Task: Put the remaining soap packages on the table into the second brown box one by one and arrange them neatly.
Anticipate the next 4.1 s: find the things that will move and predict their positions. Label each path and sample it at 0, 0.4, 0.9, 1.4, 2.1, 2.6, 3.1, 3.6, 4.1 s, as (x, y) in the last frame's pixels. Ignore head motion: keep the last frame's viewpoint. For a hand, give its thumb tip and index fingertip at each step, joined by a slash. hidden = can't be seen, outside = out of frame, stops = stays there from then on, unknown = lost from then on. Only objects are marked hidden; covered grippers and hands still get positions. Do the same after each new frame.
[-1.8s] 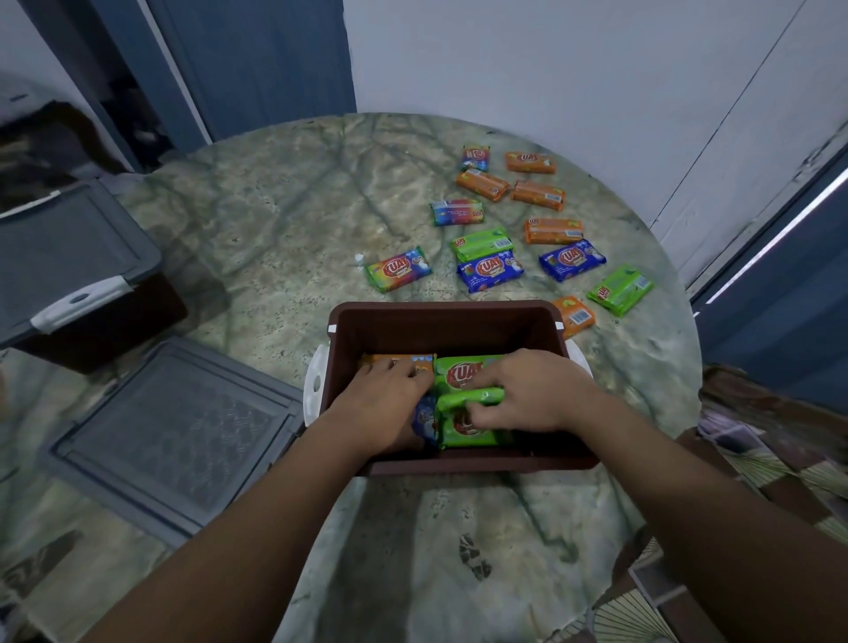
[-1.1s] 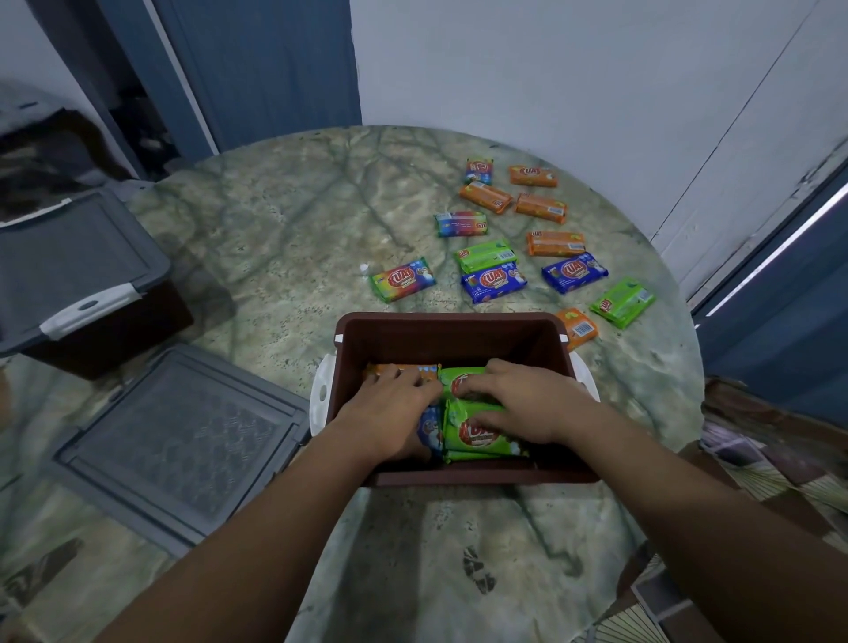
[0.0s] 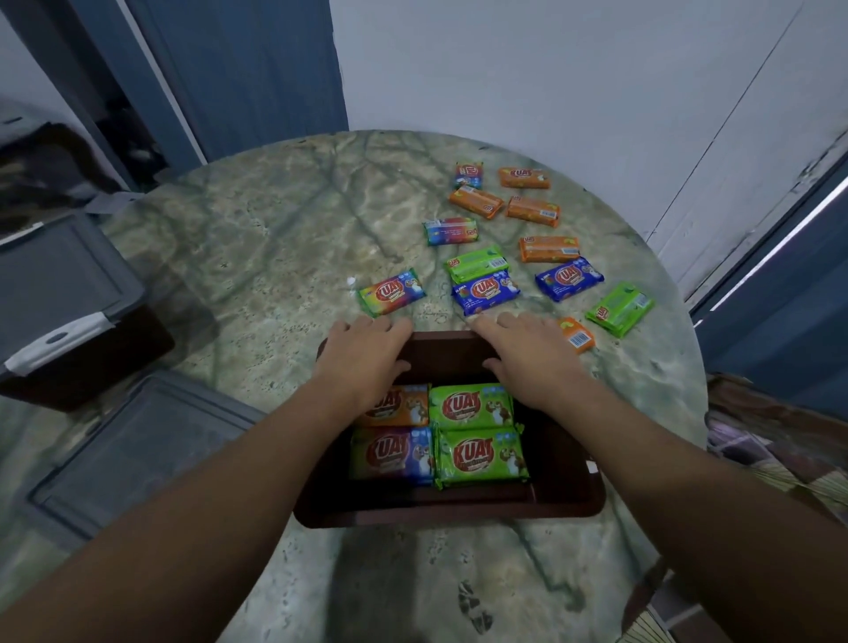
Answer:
open brown plastic box: (448, 427) (452, 395) (451, 391) (450, 392) stops
rainbow soap package: (391, 292) (391, 292) (391, 292) (407, 290) (415, 249) (417, 350) (408, 378) (410, 375) (514, 385)
blue soap package: (485, 292) (485, 292) (485, 292) (475, 293) (474, 256) (492, 340) (473, 378) (472, 377) (578, 405)
left hand: (411, 359)/(403, 335) (417, 332)/(413, 308) (433, 276)/(415, 306) (408, 310)/(393, 281) (429, 274)/(405, 239) (422, 384)/(418, 323) (413, 389)/(417, 357) (425, 384)/(409, 365) (400, 330)/(380, 310)
right hand: (482, 357)/(475, 321) (485, 335)/(480, 307) (495, 292)/(499, 307) (492, 306)/(468, 280) (460, 286)/(494, 242) (481, 377)/(490, 307) (472, 393)/(455, 339) (466, 391)/(458, 338) (498, 340)/(499, 298)

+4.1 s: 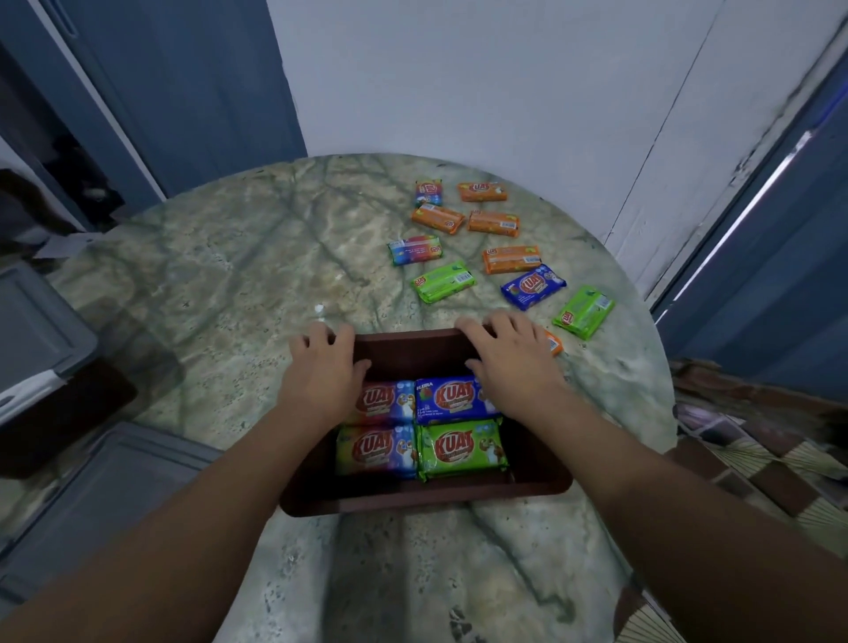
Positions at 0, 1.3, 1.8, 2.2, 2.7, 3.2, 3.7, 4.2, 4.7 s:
open brown plastic box: (424, 420) (524, 436) stops
orange soap package: (553, 343) (553, 343) (503, 339) (504, 310) (479, 313) (480, 425) (478, 409) (476, 444) (469, 449)
green soap package: (584, 312) (584, 312) (578, 312) (553, 296) (554, 318) (554, 443) (547, 450) (545, 453) (545, 445)
left hand: (369, 356)/(347, 337) (550, 331)/(528, 312) (511, 361)/(500, 311) (516, 335)/(493, 296) (493, 348)/(467, 291) (486, 460)/(487, 405) (481, 412)/(486, 385) (491, 430)/(518, 394) (475, 473)/(508, 412)
right hand: (467, 356)/(463, 314) (583, 320)/(573, 316) (598, 334)/(569, 295) (548, 322)/(564, 283) (540, 345)/(572, 296) (553, 481)/(550, 408) (545, 484)/(540, 411) (546, 485)/(538, 411) (546, 465)/(538, 417)

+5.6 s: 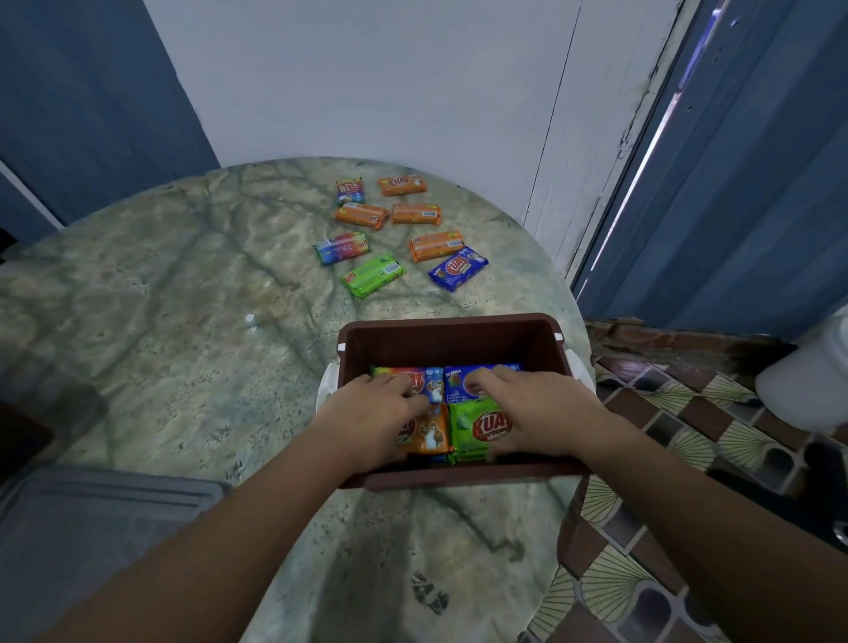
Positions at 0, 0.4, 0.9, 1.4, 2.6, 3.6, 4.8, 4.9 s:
open brown plastic box: (454, 400) (454, 400) (454, 400) (462, 399) (470, 321) stops
orange soap package: (420, 430) (422, 430) (415, 396) stops
green soap package: (486, 426) (486, 429) (496, 341) stops
green soap package: (374, 274) (374, 274) (374, 274) (374, 274) (374, 274) (384, 269) (417, 325) (418, 328)
blue soap package: (458, 269) (458, 269) (458, 269) (458, 269) (458, 269) (436, 251) (470, 313) (470, 314)
left hand: (418, 446)/(435, 393) (415, 442)/(437, 387) (441, 414)/(429, 372) (420, 331)/(411, 316) (424, 249)/(411, 281) (402, 280)/(363, 257) (446, 327)/(418, 297) (448, 330)/(422, 295)
right hand: (485, 458)/(469, 382) (488, 455)/(467, 391) (474, 392)/(477, 353) (478, 331)/(485, 309) (458, 238)/(464, 264) (439, 271)/(439, 241) (476, 322)/(452, 283) (474, 321)/(451, 282)

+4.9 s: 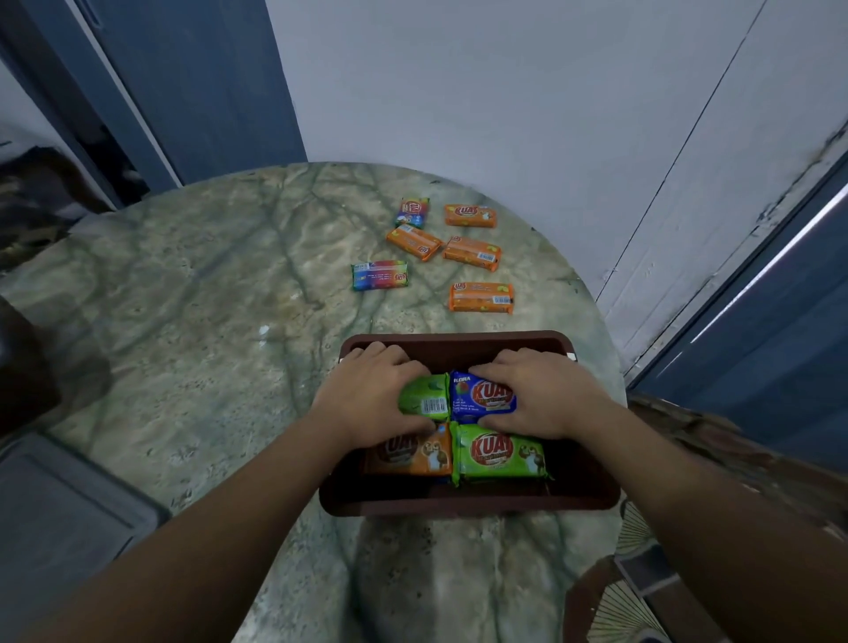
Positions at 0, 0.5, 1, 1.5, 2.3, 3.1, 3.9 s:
open brown plastic box: (465, 424) (465, 424) (465, 424) (465, 424) (469, 414) (474, 352) (471, 354)
green soap package: (420, 396) (420, 396) (421, 387) (422, 394) (444, 321) stops
blue soap package: (486, 395) (486, 397) (486, 397) (486, 397) (494, 314) stops
left hand: (439, 423)/(428, 366) (430, 416)/(427, 382) (415, 360)/(415, 368) (431, 401)/(429, 382) (419, 343)/(406, 330) (428, 303)/(408, 298) (382, 296)/(374, 262)
right hand: (476, 418)/(468, 358) (476, 417)/(470, 361) (476, 417)/(471, 361) (475, 417)/(470, 364) (495, 340)/(493, 319) (477, 279)/(484, 288) (472, 296)/(463, 282)

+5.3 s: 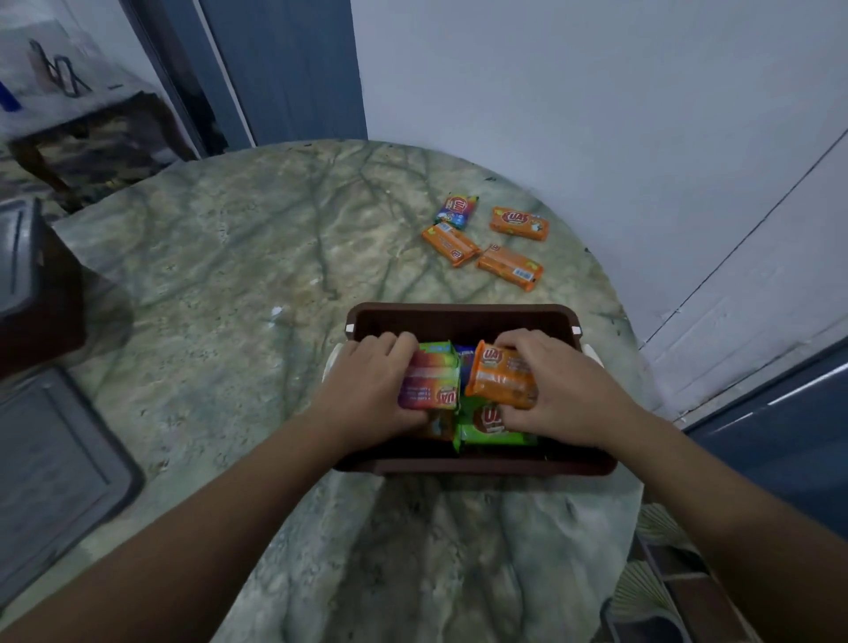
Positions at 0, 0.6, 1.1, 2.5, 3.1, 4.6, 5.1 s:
rainbow soap package: (424, 386) (426, 407) (428, 389) (423, 400) (422, 400) (419, 396) (419, 403)
orange soap package: (504, 377) (497, 393) (498, 392) (495, 383) (495, 400) stops
left hand: (428, 418)/(411, 360) (426, 436)/(425, 377) (433, 374)/(423, 373) (428, 436)/(428, 380) (442, 428)/(437, 371) (411, 430)/(424, 361) (419, 435)/(427, 369)
right hand: (499, 413)/(494, 342) (491, 435)/(484, 362) (492, 431)/(485, 361) (503, 376)/(501, 378) (485, 405)/(480, 364) (486, 442)/(478, 368) (486, 442)/(477, 373)

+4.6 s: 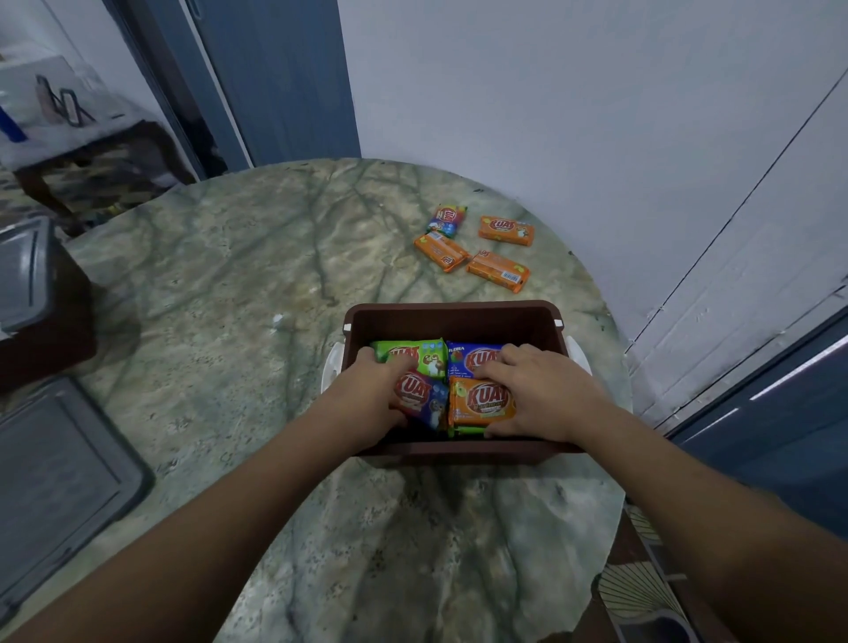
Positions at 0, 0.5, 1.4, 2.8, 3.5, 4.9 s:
open brown plastic box: (457, 382) (457, 382) (460, 383) (491, 316) (495, 323) (495, 323)
rainbow soap package: (416, 396) (416, 404) (426, 382) stops
orange soap package: (486, 400) (487, 402) (505, 378) stops
orange soap package: (498, 270) (498, 270) (498, 270) (498, 270) (487, 254) (514, 238)
left hand: (407, 420)/(418, 356) (415, 426)/(421, 364) (412, 358)/(376, 312) (412, 296)/(388, 266) (445, 245)/(446, 238) (470, 262)/(445, 229)
right hand: (477, 428)/(469, 362) (478, 429)/(468, 366) (520, 339)/(543, 304) (556, 280)/(570, 269) (489, 257)/(502, 251) (510, 272)/(514, 221)

